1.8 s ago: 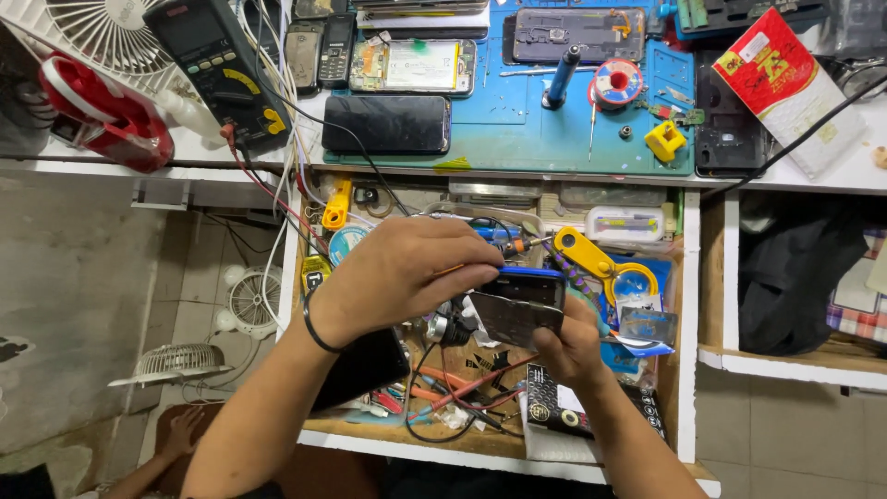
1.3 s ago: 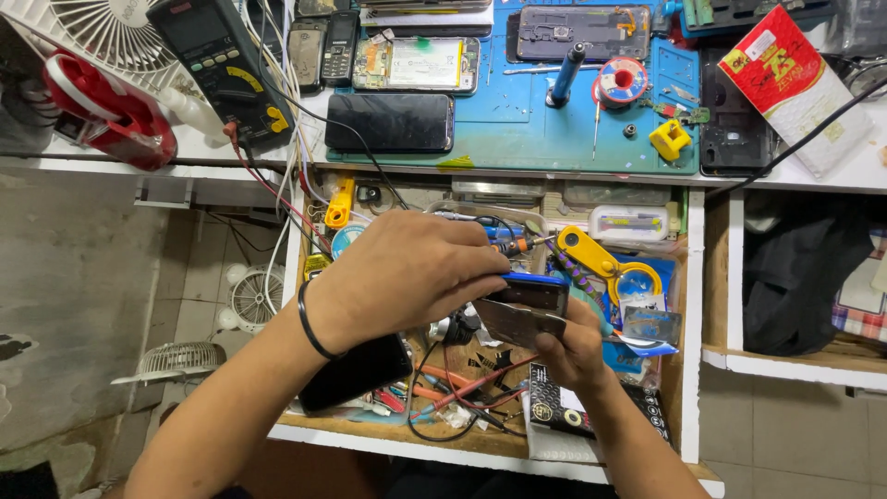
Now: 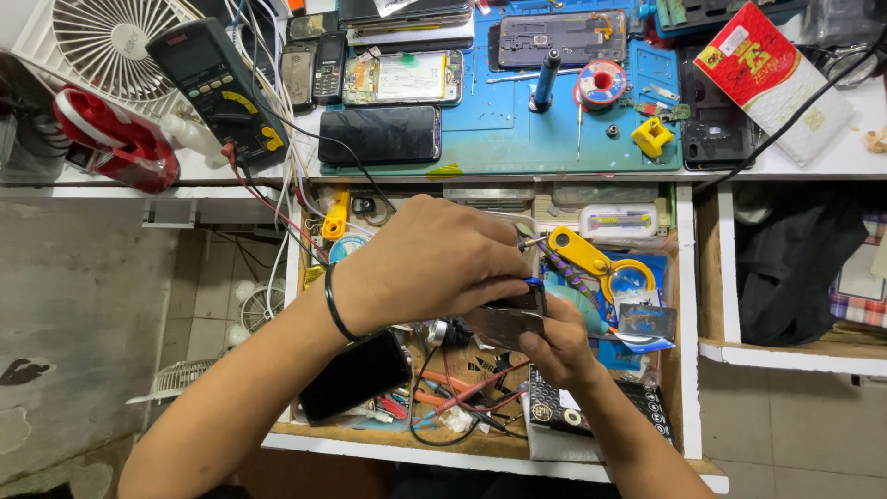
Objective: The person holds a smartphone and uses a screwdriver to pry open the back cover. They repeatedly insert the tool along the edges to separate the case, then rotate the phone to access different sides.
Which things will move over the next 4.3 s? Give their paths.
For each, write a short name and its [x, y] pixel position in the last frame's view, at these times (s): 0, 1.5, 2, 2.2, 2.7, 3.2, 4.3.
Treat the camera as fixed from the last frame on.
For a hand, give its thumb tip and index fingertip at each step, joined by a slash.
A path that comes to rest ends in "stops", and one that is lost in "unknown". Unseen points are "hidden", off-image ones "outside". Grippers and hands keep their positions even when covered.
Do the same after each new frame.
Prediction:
blue smartphone with black printed screen cover: [507, 313] [498, 318] [503, 319] [503, 319] [545, 314] [531, 312] [494, 364]
left hand: [525, 284]/[516, 280] [535, 280]/[536, 279] [538, 268]/[530, 271] [532, 257]/[527, 263] [486, 220]/[482, 234] [491, 259]/[478, 272] [473, 348]/[449, 339]
right hand: [527, 335]/[506, 333] [523, 334]/[505, 337] [526, 326]/[513, 341] [526, 319]/[513, 340] [576, 311]/[544, 331] [568, 303]/[539, 321] [497, 384]/[470, 375]

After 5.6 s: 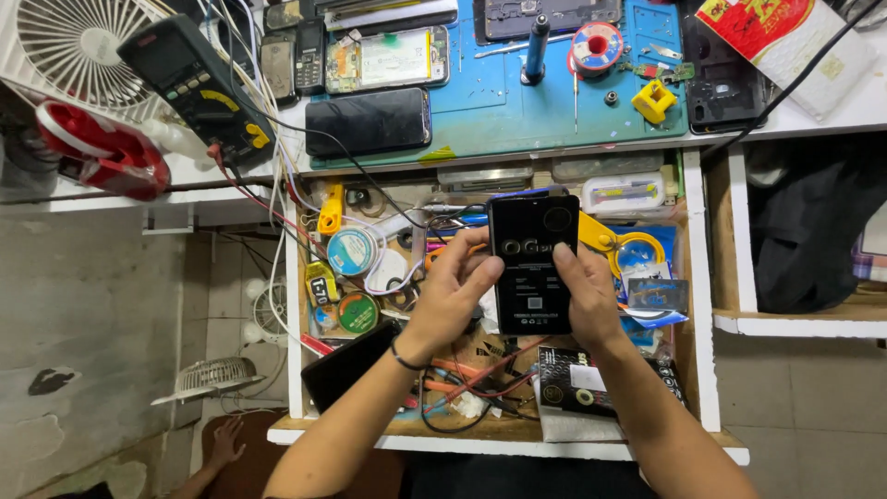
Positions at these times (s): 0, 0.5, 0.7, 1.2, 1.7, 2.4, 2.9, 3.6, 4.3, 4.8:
blue smartphone with black printed screen cover: [534, 262] [547, 241] [542, 241] [474, 223] [473, 223] [473, 224] [474, 226] [472, 224] [468, 240] [517, 271]
left hand: [500, 263]/[502, 238] [524, 244]/[519, 224] [533, 237]/[536, 226] [458, 226]/[465, 200] [460, 228]/[464, 202] [459, 229]/[463, 201] [459, 229]/[463, 203] [458, 228]/[463, 206] [450, 238]/[461, 216] [494, 263]/[512, 234]
right hand: [557, 244]/[538, 273] [567, 218]/[542, 238] [559, 218]/[535, 226] [522, 270]/[516, 213] [519, 267]/[513, 210] [524, 268]/[511, 206] [524, 269]/[510, 209] [522, 278]/[512, 208] [537, 304]/[511, 221] [534, 284]/[517, 216]

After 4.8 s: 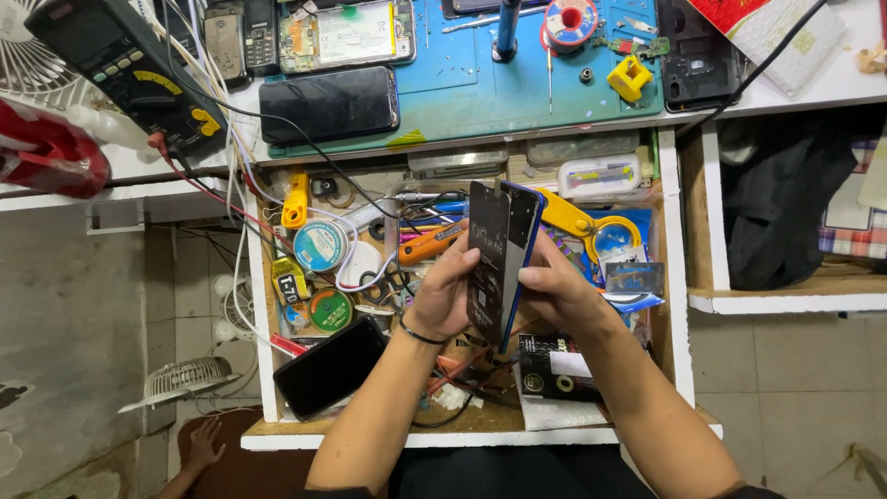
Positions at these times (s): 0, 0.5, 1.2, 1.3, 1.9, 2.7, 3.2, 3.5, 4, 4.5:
blue smartphone with black printed screen cover: [499, 262] [500, 260] [502, 259] [503, 260] [503, 259] [386, 202] [487, 241] [528, 252] [525, 250] [506, 247]
left hand: [475, 254]/[493, 223] [480, 254]/[496, 216] [479, 252]/[498, 217] [479, 253]/[498, 218] [479, 249]/[500, 215] [373, 212]/[395, 190] [478, 247]/[481, 215] [518, 259]/[517, 229] [525, 257]/[490, 198] [530, 294]/[484, 198]
right hand: [518, 276]/[497, 205] [520, 278]/[495, 220] [523, 280]/[494, 228] [521, 274]/[489, 222] [524, 275]/[495, 228] [532, 237]/[497, 189] [555, 223]/[487, 202] [581, 213]/[500, 200] [577, 220]/[508, 206] [526, 232]/[469, 226]

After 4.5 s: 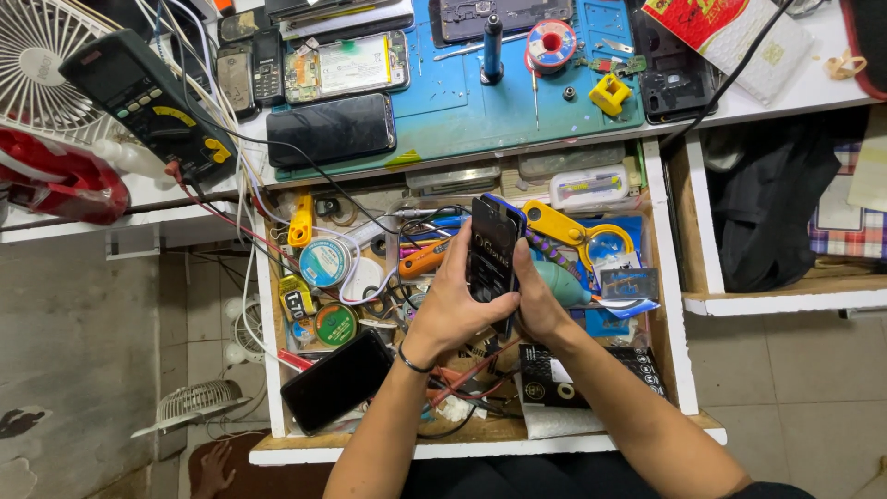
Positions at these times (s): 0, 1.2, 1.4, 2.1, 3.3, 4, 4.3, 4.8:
blue smartphone with black printed screen cover: [495, 258] [515, 249] [543, 235] [547, 256] [544, 222] [554, 235] [557, 235] [574, 224]
left hand: [519, 302]/[474, 213] [507, 275]/[464, 207] [494, 258]/[490, 226] [557, 323]/[536, 283] [508, 289]/[504, 259] [410, 230]/[407, 217] [424, 222]/[419, 212] [418, 235]/[428, 225]
right hand: [511, 243]/[460, 239] [505, 240]/[487, 222] [549, 231]/[511, 195] [568, 213]/[530, 206] [569, 221]/[555, 196] [563, 215]/[593, 167] [568, 217]/[566, 174] [584, 204]/[574, 174]

